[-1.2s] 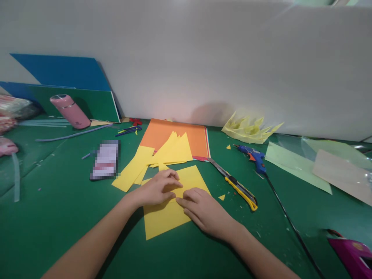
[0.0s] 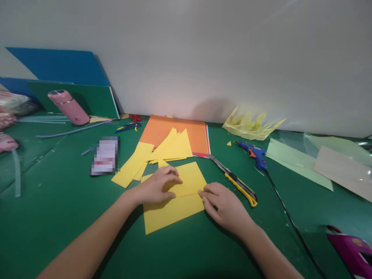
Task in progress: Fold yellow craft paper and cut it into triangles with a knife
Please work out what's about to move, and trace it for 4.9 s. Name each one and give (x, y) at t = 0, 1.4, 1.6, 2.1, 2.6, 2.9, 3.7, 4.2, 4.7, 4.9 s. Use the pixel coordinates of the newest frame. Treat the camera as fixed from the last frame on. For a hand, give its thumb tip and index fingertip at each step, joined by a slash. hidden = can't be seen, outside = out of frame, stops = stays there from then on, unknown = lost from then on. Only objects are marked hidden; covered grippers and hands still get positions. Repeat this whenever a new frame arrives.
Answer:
left hand: (175, 194)/(182, 185) (175, 194)/(184, 188) (175, 194)/(184, 188) (174, 192)/(184, 196) (173, 191)/(183, 200) (173, 193)/(184, 200) (174, 191)/(183, 200) (178, 194)/(184, 202) (175, 192)/(184, 198) (175, 193)/(181, 200)
right hand: (204, 196)/(198, 198) (202, 199)/(191, 190) (201, 199)/(191, 190) (193, 202)/(187, 193) (192, 202)/(187, 194) (211, 191)/(211, 200) (193, 200)/(187, 195) (210, 191)/(214, 204) (193, 202)/(187, 196) (204, 197)/(202, 200)

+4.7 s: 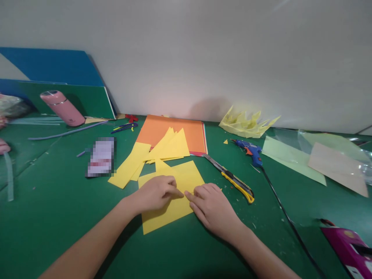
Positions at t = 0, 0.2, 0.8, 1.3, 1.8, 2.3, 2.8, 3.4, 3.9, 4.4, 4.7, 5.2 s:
yellow and black utility knife: (232, 178) (232, 178) (226, 174) (221, 184) (222, 184) (222, 182) (221, 183) (221, 183) (225, 185) (226, 186) (225, 186) (222, 189)
left hand: (172, 191)/(181, 198) (173, 192)/(178, 200) (173, 195)/(175, 192) (173, 193)/(177, 189) (176, 199)/(174, 187) (175, 188)/(180, 187) (174, 185)/(180, 185) (175, 190)/(182, 187) stops
right hand: (190, 201)/(184, 195) (201, 195)/(199, 199) (226, 176)/(219, 166) (221, 184)/(205, 179) (216, 183)/(204, 181) (220, 183)/(205, 181) (221, 185)/(204, 182) (221, 185)/(204, 182) (222, 185)/(207, 183) (222, 185)/(207, 184) (220, 186)/(205, 185) (218, 190)/(205, 188)

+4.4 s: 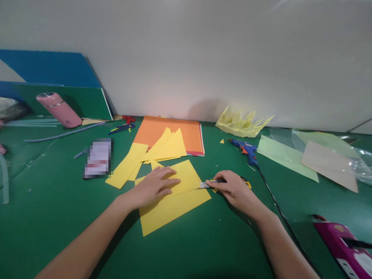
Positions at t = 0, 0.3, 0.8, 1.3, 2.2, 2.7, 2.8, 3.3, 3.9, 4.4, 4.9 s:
yellow and black utility knife: (221, 184) (219, 184) (216, 187) (210, 191) (207, 192) (202, 195) (200, 195) (197, 197) (187, 199) (182, 210) (214, 171)
left hand: (172, 189)/(180, 184) (172, 189)/(181, 184) (172, 189)/(181, 185) (171, 185)/(181, 184) (162, 196)/(173, 189) (160, 198)/(174, 188) (160, 198)/(174, 187) (163, 192)/(173, 189) (160, 184)/(173, 189) (161, 182)/(173, 189) (170, 196)/(178, 179)
right hand: (218, 184)/(204, 183) (216, 185)/(202, 184) (214, 189)/(202, 187) (207, 194)/(195, 192) (204, 195)/(192, 194) (198, 198)/(186, 196) (196, 199)/(185, 196) (192, 200)/(182, 198) (185, 203)/(176, 200) (180, 212)/(170, 211) (215, 174)/(207, 166)

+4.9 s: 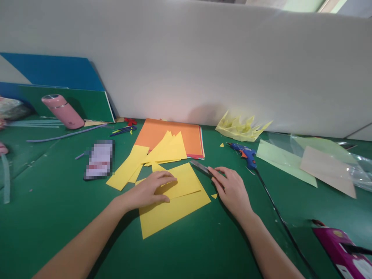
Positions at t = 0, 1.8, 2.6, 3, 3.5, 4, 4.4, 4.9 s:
yellow and black utility knife: (214, 174) (221, 179) stops
yellow paper folded into a triangle: (170, 182) (168, 182) (168, 182) (175, 176) (170, 161) (170, 151) (172, 149) (172, 149)
yellow rectangular paper sheet: (173, 206) (173, 206) (173, 206) (173, 206) (173, 206) (173, 206) (173, 206) (173, 195)
yellow paper strip: (179, 191) (170, 196) (170, 196) (170, 196) (170, 196) (170, 196) (168, 202) (133, 176)
left hand: (170, 199)/(178, 182) (137, 136)/(130, 127) (137, 110)/(131, 111) (180, 183)/(189, 170) (160, 156)/(165, 157) (174, 166)/(172, 157) (175, 224)/(182, 198) (137, 163)/(131, 160)
right hand: (215, 177)/(207, 169) (194, 191)/(186, 191) (190, 190)/(182, 187) (191, 188)/(185, 186) (195, 190)/(196, 181) (192, 193)/(186, 184) (189, 196)/(185, 178) (198, 192)/(198, 167)

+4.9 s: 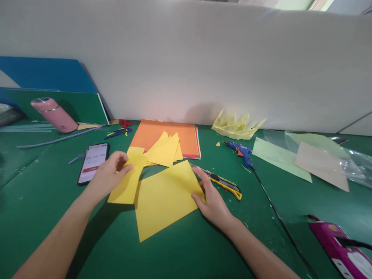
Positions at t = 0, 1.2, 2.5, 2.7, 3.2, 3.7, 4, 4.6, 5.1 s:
yellow rectangular paper sheet: (168, 198) (176, 196) (172, 177) stops
yellow paper strip: (127, 180) (123, 171) stops
left hand: (131, 166)/(125, 163) (169, 205)/(165, 189) (162, 184)/(164, 183) (161, 183)/(168, 181) (162, 187)/(169, 186) (160, 188)/(165, 189) stops
right hand: (195, 193)/(194, 168) (200, 186)/(194, 183) (190, 195)/(183, 193) (185, 202)/(178, 197) (186, 205)/(176, 199) stops

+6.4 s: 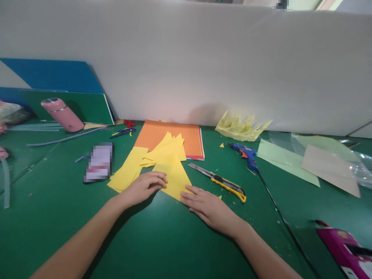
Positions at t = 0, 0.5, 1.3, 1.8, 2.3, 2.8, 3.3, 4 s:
left hand: (162, 185)/(166, 190) (163, 186)/(169, 188) (166, 187)/(170, 188) (165, 184)/(170, 180) (161, 182)/(165, 181) (168, 186)/(166, 181) (167, 186)/(169, 188) (170, 195)/(170, 187)
right hand: (190, 208)/(179, 202) (189, 208)/(178, 202) (186, 217)/(177, 202) (186, 214)/(179, 214) (185, 215)/(175, 211) (185, 215)/(173, 208) stops

